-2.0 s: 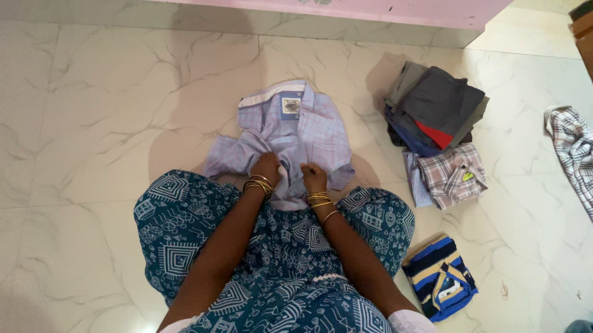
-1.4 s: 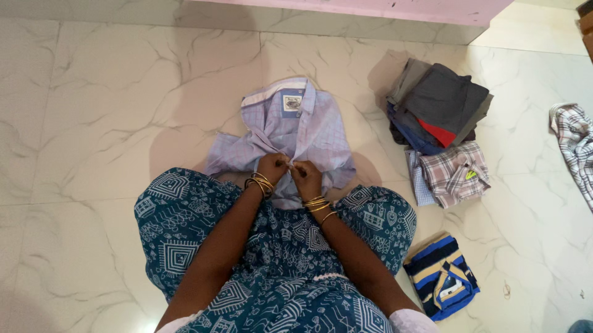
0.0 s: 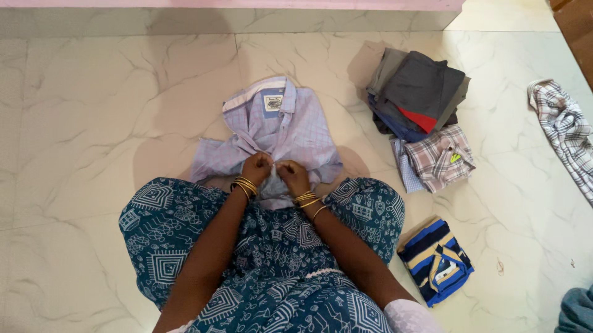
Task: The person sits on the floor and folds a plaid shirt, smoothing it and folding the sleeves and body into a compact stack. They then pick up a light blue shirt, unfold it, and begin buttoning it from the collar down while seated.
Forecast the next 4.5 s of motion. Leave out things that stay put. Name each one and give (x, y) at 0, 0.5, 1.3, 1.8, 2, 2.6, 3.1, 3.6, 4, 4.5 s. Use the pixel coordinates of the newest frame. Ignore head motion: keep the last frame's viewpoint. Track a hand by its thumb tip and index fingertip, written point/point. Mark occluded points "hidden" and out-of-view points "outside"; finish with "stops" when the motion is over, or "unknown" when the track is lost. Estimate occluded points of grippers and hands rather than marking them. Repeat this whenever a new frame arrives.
light blue checked shirt: (271, 136) (199, 140) (181, 150) (179, 144) (182, 141) (188, 141) (188, 138) (190, 137) (201, 134) (219, 141)
left hand: (268, 162)/(269, 159) (127, 133)/(117, 127) (163, 148)/(157, 137) (193, 153)/(192, 141) (201, 154)/(199, 142) (203, 162)/(202, 150) (207, 161)/(206, 149) (204, 157)/(204, 147) (238, 156)/(235, 142) (269, 184)/(262, 169)
right hand: (278, 167)/(278, 164) (364, 179)/(370, 173) (375, 207)/(395, 209) (358, 218)/(368, 196) (312, 221)/(309, 213) (326, 214)/(336, 211) (317, 216)/(321, 216) (302, 201)/(303, 198) (297, 189)/(297, 185) (268, 181)/(267, 175)

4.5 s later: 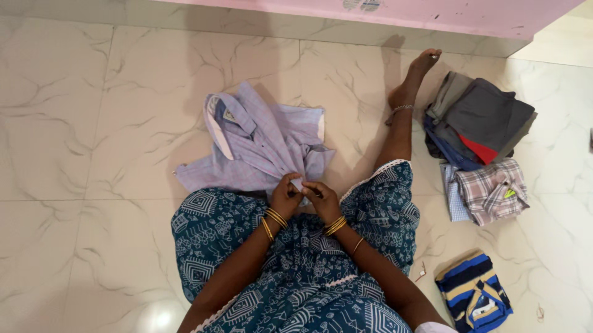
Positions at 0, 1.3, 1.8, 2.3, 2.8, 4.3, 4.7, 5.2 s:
light blue checked shirt: (260, 146) (270, 149) (276, 155) (278, 155) stops
left hand: (304, 192)/(298, 176) (292, 183)/(286, 169) (297, 186)/(292, 167) (297, 189)/(288, 170) (304, 189)/(298, 188) (303, 190)/(300, 173) (306, 189)/(306, 183) (305, 186)/(306, 184)
right hand: (303, 190)/(303, 184) (304, 186)/(305, 179) (304, 195)/(303, 187) (306, 190)/(306, 182) (307, 195)/(305, 189) (309, 191)/(309, 185) (311, 189)/(313, 186) (311, 190)/(315, 189)

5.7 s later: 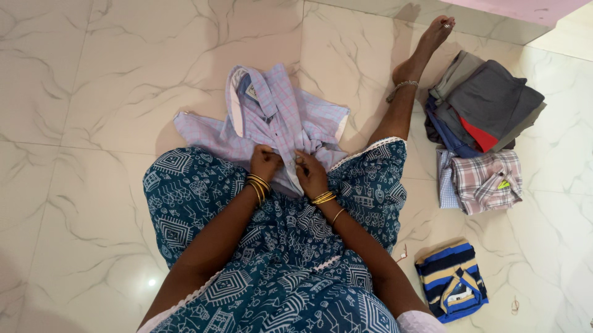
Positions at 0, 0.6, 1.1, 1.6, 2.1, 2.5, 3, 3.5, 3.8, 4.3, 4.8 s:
light blue checked shirt: (270, 127) (273, 127) (279, 133) (278, 134) (277, 132) (277, 132) (277, 133) (278, 134) (279, 134) (287, 140) (286, 139)
left hand: (278, 156)/(271, 150) (265, 144)/(258, 146) (272, 150)/(266, 149) (274, 147)/(272, 141) (281, 150)/(282, 148) (281, 152)/(281, 147) (284, 156)/(290, 145) (284, 155)/(287, 155) (280, 154)/(282, 153) stops
right hand: (296, 166)/(295, 150) (294, 181)/(290, 170) (279, 160)/(282, 148) (300, 154)/(297, 145) (292, 155)/(292, 149) (288, 158)/(288, 151) (289, 159)/(292, 154) (291, 157)/(296, 155) (286, 168)/(289, 162) outside outside

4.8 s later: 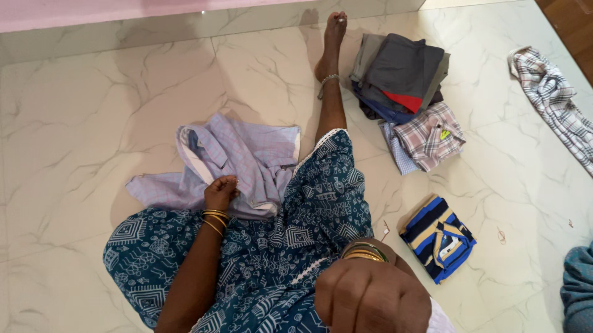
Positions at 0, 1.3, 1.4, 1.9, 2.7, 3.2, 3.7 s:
light blue checked shirt: (234, 166) (223, 162) (224, 164) (228, 170) (228, 168) (228, 170) (235, 173)
left hand: (234, 181)/(234, 179) (225, 185)/(195, 180) (224, 184)/(203, 179) (225, 173)/(221, 174) (231, 178)/(224, 174) (219, 180)/(217, 167) (228, 177)/(229, 181)
right hand: outside (223, 175)/(230, 165) (227, 179)/(233, 165) (247, 170)/(247, 156) (239, 186)/(242, 178) (253, 177)/(250, 167) (262, 163)/(262, 160)

